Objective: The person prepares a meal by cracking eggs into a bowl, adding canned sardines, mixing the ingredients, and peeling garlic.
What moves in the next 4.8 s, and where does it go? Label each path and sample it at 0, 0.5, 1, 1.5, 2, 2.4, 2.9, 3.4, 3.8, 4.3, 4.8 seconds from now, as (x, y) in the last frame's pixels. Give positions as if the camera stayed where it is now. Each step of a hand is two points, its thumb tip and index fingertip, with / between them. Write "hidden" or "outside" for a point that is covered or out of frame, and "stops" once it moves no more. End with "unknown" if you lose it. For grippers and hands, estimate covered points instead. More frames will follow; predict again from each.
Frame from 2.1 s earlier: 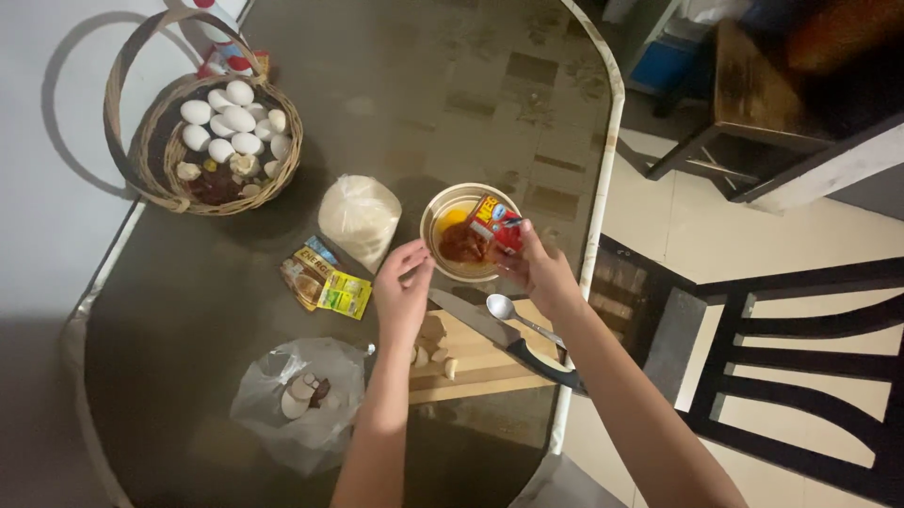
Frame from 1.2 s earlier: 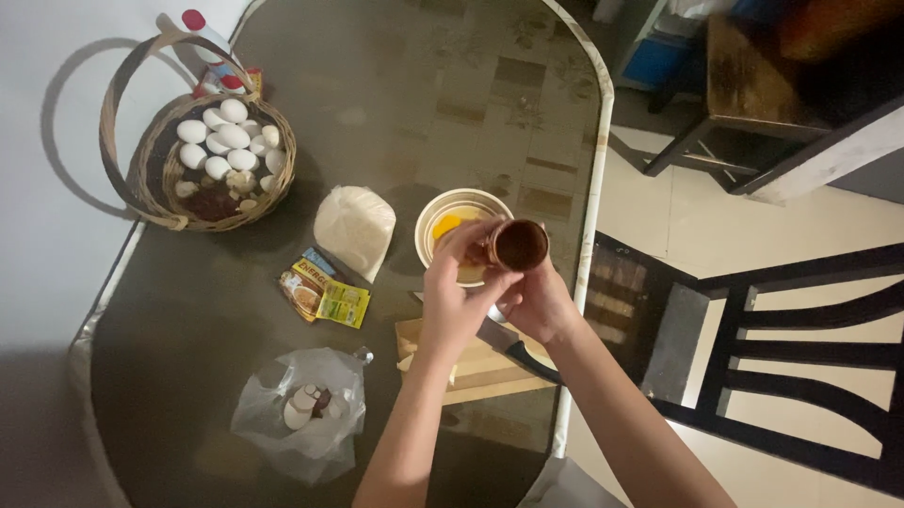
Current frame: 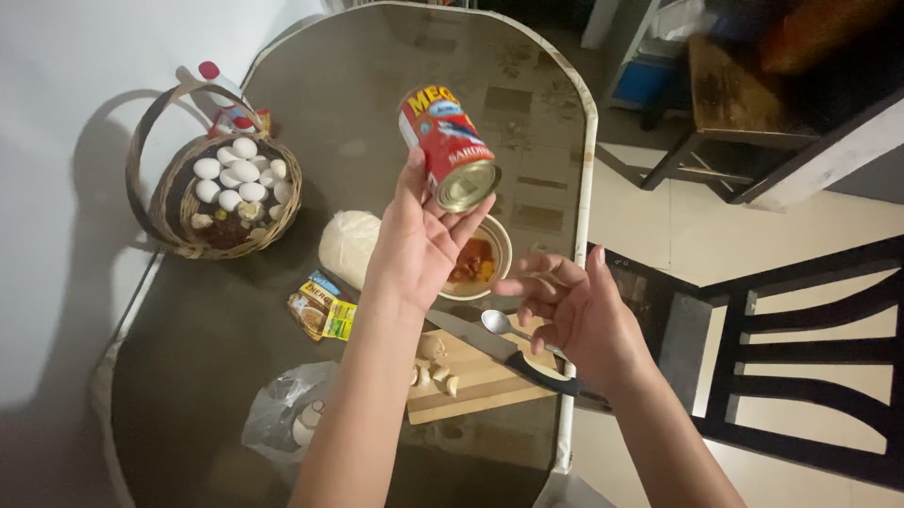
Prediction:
red sardine can: (448, 147) (471, 142) (462, 146) (480, 194) (506, 187) (496, 222) (355, 390) (308, 417) (308, 428) stops
metal spoon: (520, 333) (520, 333) (520, 333) (520, 333) (520, 333) (520, 333) (520, 333) (520, 333) (520, 333) (523, 328) (522, 289)
translucent plastic bag with eggshells: (292, 421) (292, 421) (292, 421) (292, 421) (292, 421) (292, 421) (292, 421) (301, 446) (301, 432) stops
left hand: (410, 154)/(451, 148) (426, 145)/(480, 146) (418, 151)/(471, 149) (471, 213)/(468, 186) (379, 292)/(341, 262) (258, 423)/(268, 400) (266, 425)/(271, 386) (253, 444)/(248, 408) (270, 465)/(272, 446) (394, 400)/(397, 390) (436, 282)/(409, 264)
right hand: (605, 245)/(522, 263) (557, 250)/(550, 254) (541, 257)/(535, 258) (543, 249)/(524, 241) (504, 213)/(526, 170) (502, 233)/(518, 202) (373, 402)/(382, 388) (309, 450)/(331, 394) (431, 388)/(428, 379) (557, 337)/(557, 326) (537, 305)/(540, 299)

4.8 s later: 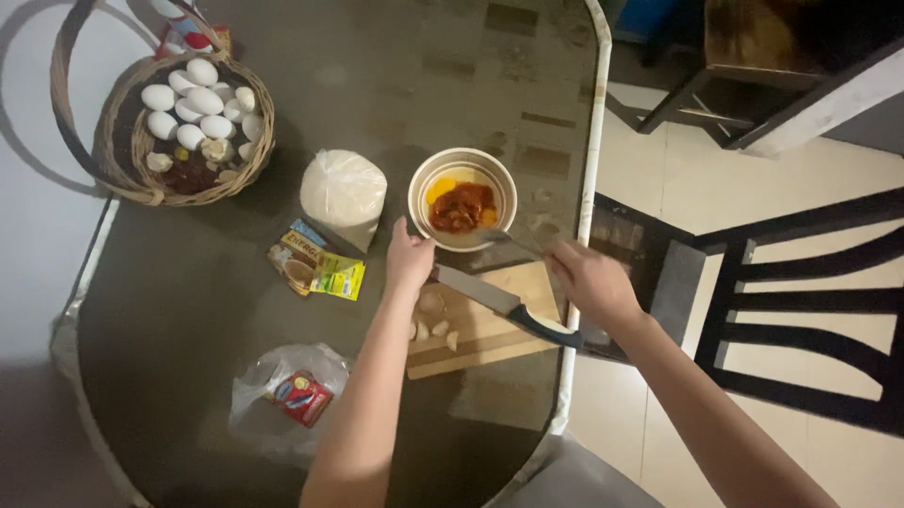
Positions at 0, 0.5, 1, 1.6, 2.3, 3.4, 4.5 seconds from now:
metal spoon: (528, 247) (505, 196) (483, 183) (501, 207) (493, 213) (486, 213) (504, 205)
left hand: (432, 238)/(401, 219) (435, 236)/(427, 221) stops
right hand: (546, 264)/(548, 258) (513, 203)/(500, 193) (489, 176)/(483, 170) (521, 209)/(519, 209) (503, 220)/(502, 214) (509, 225)/(499, 215) (525, 212)/(522, 208)

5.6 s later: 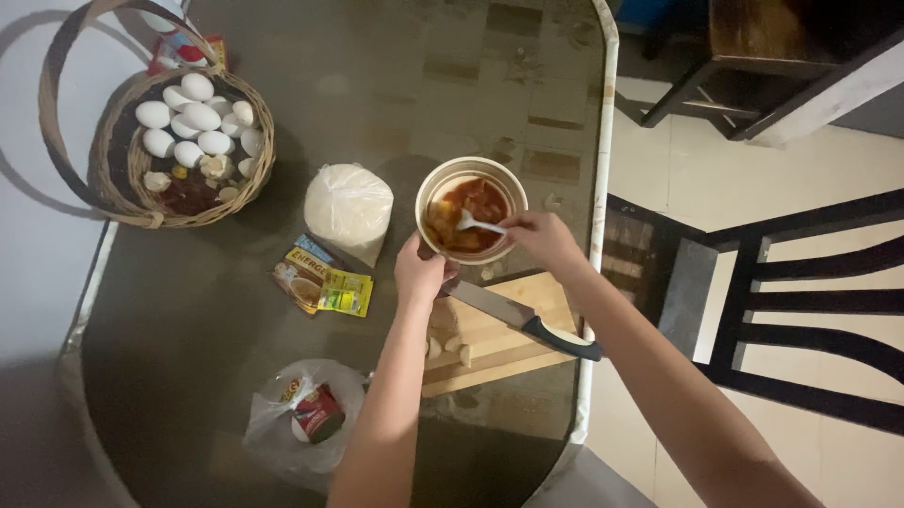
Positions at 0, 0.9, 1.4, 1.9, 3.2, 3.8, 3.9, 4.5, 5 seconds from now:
metal spoon: (492, 227) (514, 220) (515, 229) (525, 220) (521, 206) (493, 235) (494, 229) (504, 195) (509, 179)
right hand: (514, 231)/(503, 227) (526, 231)/(524, 221) (527, 238)/(520, 229) (543, 236)/(535, 224) (532, 217)/(530, 209) (512, 260)/(500, 231) (509, 251)/(502, 227) (526, 213)/(510, 195) (529, 182)/(518, 174)

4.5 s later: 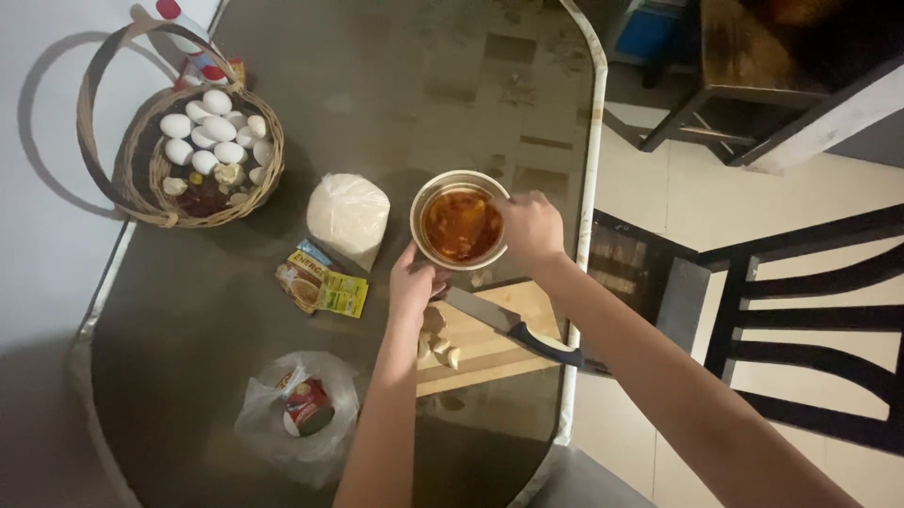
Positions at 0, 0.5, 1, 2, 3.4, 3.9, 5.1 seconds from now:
metal spoon: (493, 203) (497, 187) (512, 200) (479, 222) (504, 209) (521, 242) hidden
left hand: (431, 272)/(421, 236) (429, 272)/(421, 238) (429, 272)/(417, 238) (428, 271)/(419, 238) (433, 271)/(424, 241) (460, 286)/(435, 263) outside
right hand: (512, 221)/(498, 203) (514, 191)/(505, 184) (534, 214)/(529, 206) (501, 228)/(484, 218) (522, 219)/(514, 208) (527, 260)/(527, 234) outside

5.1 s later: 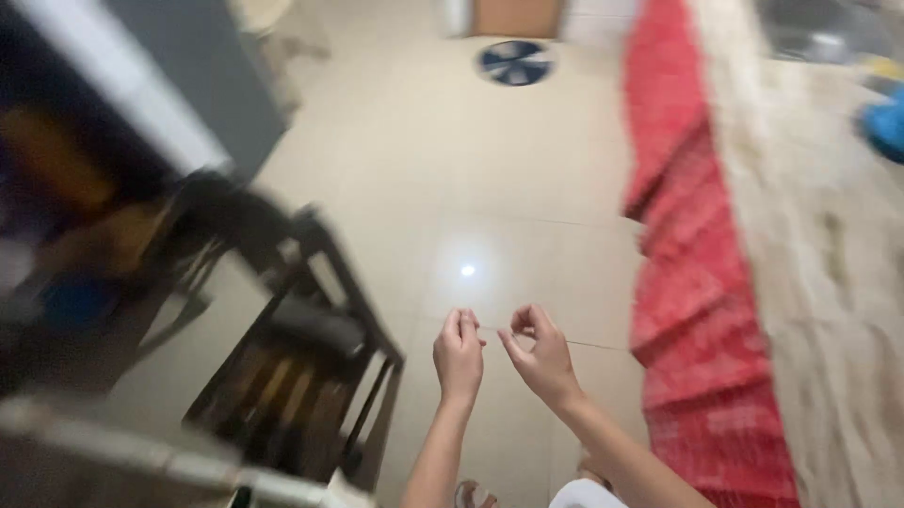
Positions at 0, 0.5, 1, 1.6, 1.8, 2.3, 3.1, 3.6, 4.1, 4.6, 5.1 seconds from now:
small clear plastic seasoning packet: hidden hidden outside outside outside outside outside (524, 362) (333, 466) outside outside
left hand: (466, 311)/(476, 331) (853, 350)/(841, 346) outside outside outside outside outside/(891, 273) (503, 340)/(498, 335) (299, 468)/(295, 461) outside outside
right hand: (500, 331)/(513, 318) (874, 367)/(873, 371) outside outside outside outside (895, 315)/(876, 304) (536, 351)/(523, 331) (369, 431)/(357, 416) (238, 503)/outside outside

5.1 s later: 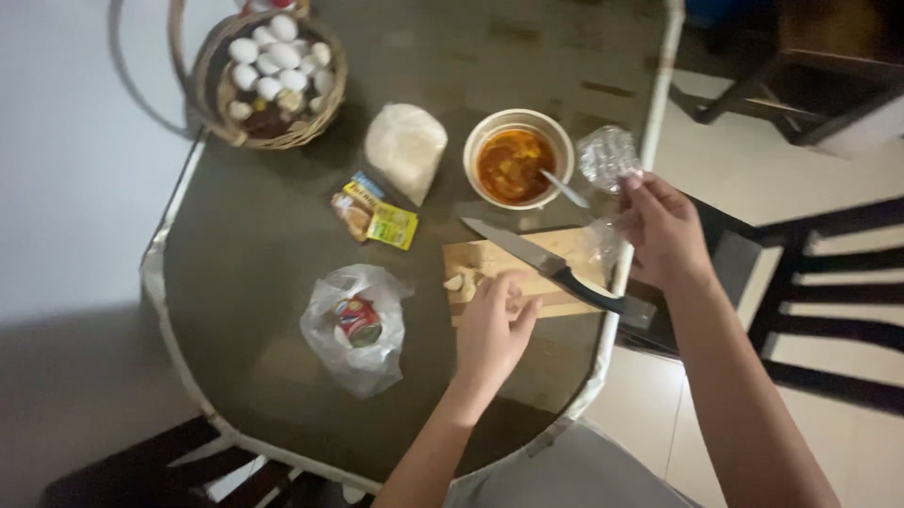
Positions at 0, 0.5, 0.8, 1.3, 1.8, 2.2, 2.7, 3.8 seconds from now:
red sardine can: (357, 320) (357, 320) (327, 301) (275, 267) (218, 230) hidden hidden hidden
translucent plastic bag with eggshells: (355, 326) (355, 326) (369, 317) (300, 275) (215, 216) (230, 228) (221, 229) (221, 229)
small clear plastic seasoning packet: (609, 164) (576, 148) (574, 148) (559, 161) (528, 148) (566, 131) (573, 167) (559, 127)
left hand: (540, 300)/(523, 280) (386, 357)/(376, 352) (371, 310)/(343, 266) (211, 242)/(130, 187) (123, 175)/(33, 147) (228, 194)/(100, 150) (545, 145)/(538, 103) (503, 124)/(502, 117)
right hand: (635, 186)/(621, 188) (604, 162)/(590, 163) (604, 160)/(589, 163) (588, 174)/(576, 179) (558, 157)/(547, 162) (586, 142)/(584, 139) (577, 152)/(573, 130) (549, 112)/(547, 105)

